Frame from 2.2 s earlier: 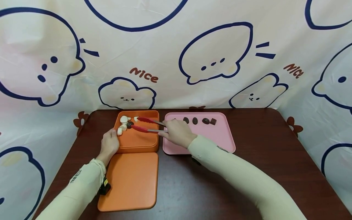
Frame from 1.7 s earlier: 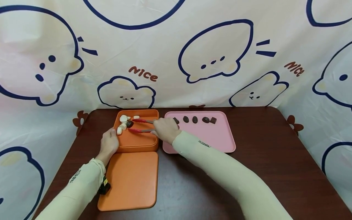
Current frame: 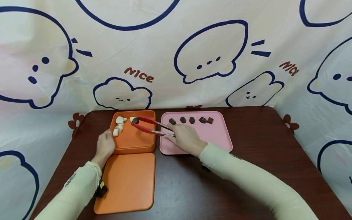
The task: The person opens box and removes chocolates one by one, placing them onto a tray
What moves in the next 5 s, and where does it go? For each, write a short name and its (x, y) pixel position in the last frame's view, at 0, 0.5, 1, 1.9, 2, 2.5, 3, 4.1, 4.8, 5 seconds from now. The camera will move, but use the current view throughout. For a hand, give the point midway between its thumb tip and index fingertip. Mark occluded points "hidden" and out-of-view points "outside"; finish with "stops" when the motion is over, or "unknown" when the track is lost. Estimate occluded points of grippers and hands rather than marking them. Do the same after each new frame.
red-tipped metal tongs: (156, 127) (172, 129) (196, 130) (228, 128) (231, 129) (235, 131) (234, 129) (205, 126) (181, 123) (174, 122)
oval dark chocolate: (136, 121) (152, 120) (176, 120) (210, 118) (213, 118) (218, 121) stops
right hand: (161, 131) (179, 135) (202, 136) (234, 137) (236, 137) (241, 138) (239, 137) (211, 132) (187, 128) (180, 127)

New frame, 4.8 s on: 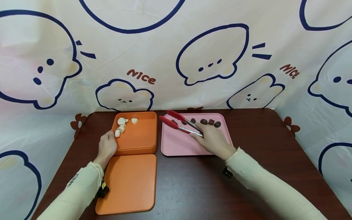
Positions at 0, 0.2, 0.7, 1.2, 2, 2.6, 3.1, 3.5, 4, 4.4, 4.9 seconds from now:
red-tipped metal tongs: (183, 125) (176, 123) (159, 126) (151, 125) (144, 127) (142, 127) (147, 127) (150, 129) (160, 130) (170, 130) (184, 135)
heart-shaped white chocolate: (134, 121) (134, 121) (134, 121) (134, 121) (131, 122) (130, 122) (132, 121) (134, 122) (143, 122) (152, 122) (165, 127)
right hand: (188, 129) (181, 128) (165, 131) (154, 133) (146, 132) (145, 134) (152, 134) (156, 135) (166, 136) (176, 137) (191, 143)

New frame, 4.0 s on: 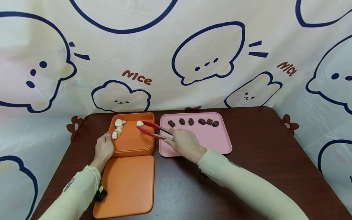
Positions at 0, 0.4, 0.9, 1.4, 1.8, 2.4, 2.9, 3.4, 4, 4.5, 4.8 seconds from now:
red-tipped metal tongs: (157, 131) (167, 131) (181, 136) (191, 144) (192, 146) (182, 139) (160, 134) (145, 135) (132, 138) (127, 137) (128, 137)
heart-shaped white chocolate: (140, 123) (149, 123) (162, 128) (173, 137) stops
right hand: (163, 137) (173, 138) (188, 144) (200, 152) (199, 153) (188, 146) (168, 142) (153, 141) (138, 141) (132, 139) (134, 138)

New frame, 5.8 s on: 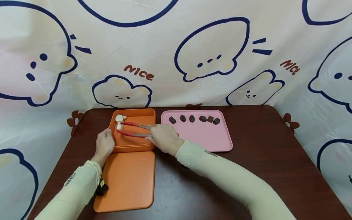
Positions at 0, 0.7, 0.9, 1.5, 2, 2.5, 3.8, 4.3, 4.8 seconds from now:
red-tipped metal tongs: (136, 130) (154, 130) (163, 130) (184, 135) (201, 136) (201, 139) (200, 136) (197, 137) (198, 139)
oval white chocolate: (119, 126) (136, 124) (144, 123) (164, 127) (184, 130) (184, 135) (185, 131) (180, 133) (180, 133)
right hand: (144, 135) (164, 136) (171, 136) (191, 140) (211, 143) (211, 143) (209, 143) stops

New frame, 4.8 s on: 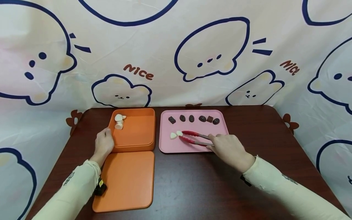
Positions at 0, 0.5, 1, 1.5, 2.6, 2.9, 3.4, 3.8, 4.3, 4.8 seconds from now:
red-tipped metal tongs: (197, 139) (201, 136) (184, 129) (166, 124) (135, 129) (133, 129) (135, 130) (139, 130) (147, 131) (159, 132)
rounded white chocolate: (119, 126) (119, 126) (119, 126) (119, 126) (119, 126) (119, 126) (118, 126) (120, 125) (125, 124) (138, 124)
right hand: (207, 144) (210, 143) (192, 137) (173, 133) (142, 135) (140, 135) (140, 135) (146, 137) (154, 137) (168, 140)

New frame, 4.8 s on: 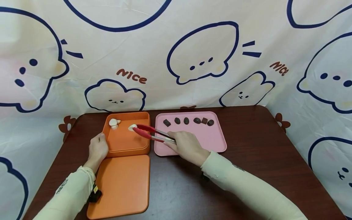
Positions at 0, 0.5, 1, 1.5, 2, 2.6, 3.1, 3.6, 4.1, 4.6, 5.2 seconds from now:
red-tipped metal tongs: (154, 134) (171, 133) (188, 136) (199, 138) (207, 141) (209, 144) (205, 140) (195, 136) (180, 131) (162, 129) (144, 125)
rounded white chocolate: (133, 127) (149, 125) (166, 125) (178, 128) (187, 133) (187, 136) stops
right hand: (163, 142) (178, 141) (193, 143) (207, 145) (215, 148) (216, 149) (213, 146) (202, 144) (188, 139) (169, 138) (151, 133)

